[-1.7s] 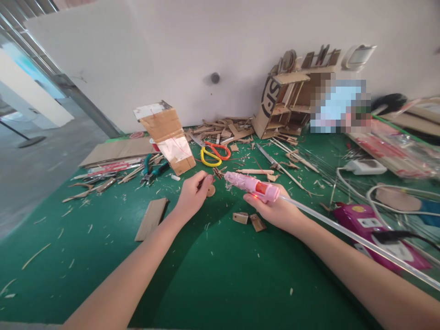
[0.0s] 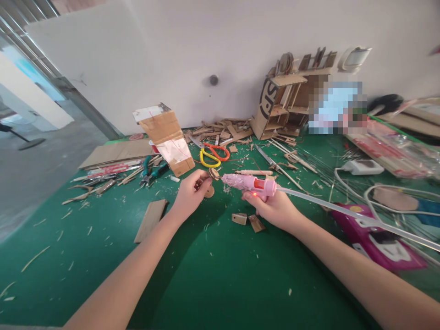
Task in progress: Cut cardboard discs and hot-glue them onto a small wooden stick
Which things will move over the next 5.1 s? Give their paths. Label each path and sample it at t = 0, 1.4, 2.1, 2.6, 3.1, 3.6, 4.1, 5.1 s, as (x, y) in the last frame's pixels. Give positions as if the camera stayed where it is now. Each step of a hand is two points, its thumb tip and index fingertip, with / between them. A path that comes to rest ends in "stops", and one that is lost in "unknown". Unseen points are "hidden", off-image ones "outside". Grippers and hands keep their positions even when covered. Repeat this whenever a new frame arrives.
right hand: (246, 194)/(246, 200) (244, 193)/(246, 199) (246, 193)/(247, 199) (246, 191)/(245, 197) (246, 191)/(244, 193) (247, 190)/(244, 191) (247, 191)/(245, 194) (247, 190)/(247, 194)

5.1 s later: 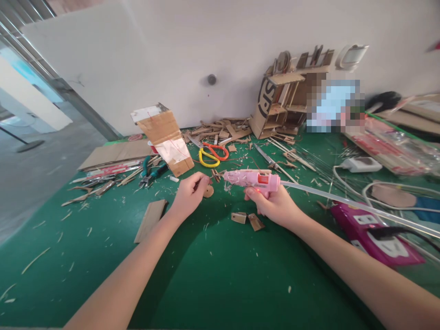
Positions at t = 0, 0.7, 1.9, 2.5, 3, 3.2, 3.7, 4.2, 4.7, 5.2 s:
left hand: (208, 178)/(210, 185) (211, 180)/(210, 184) (207, 176)/(208, 185) (207, 176)/(207, 188) (207, 176)/(206, 191) (206, 175)/(205, 192) (207, 174)/(203, 192) (211, 177)/(211, 185) (216, 179)/(216, 186) (213, 176)/(215, 186)

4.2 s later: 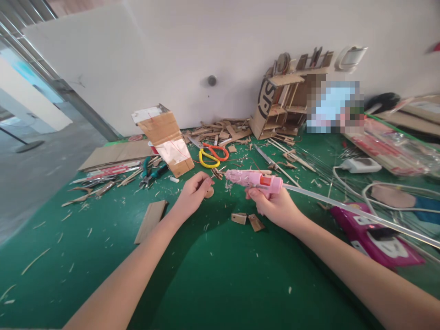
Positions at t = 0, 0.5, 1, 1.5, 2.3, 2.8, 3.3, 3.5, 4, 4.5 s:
right hand: (248, 189)/(247, 193) (244, 194)/(247, 198) (242, 196)/(243, 193) (244, 195)/(245, 192) (245, 194)/(252, 198) (244, 196)/(247, 195) (245, 195)/(252, 199) stops

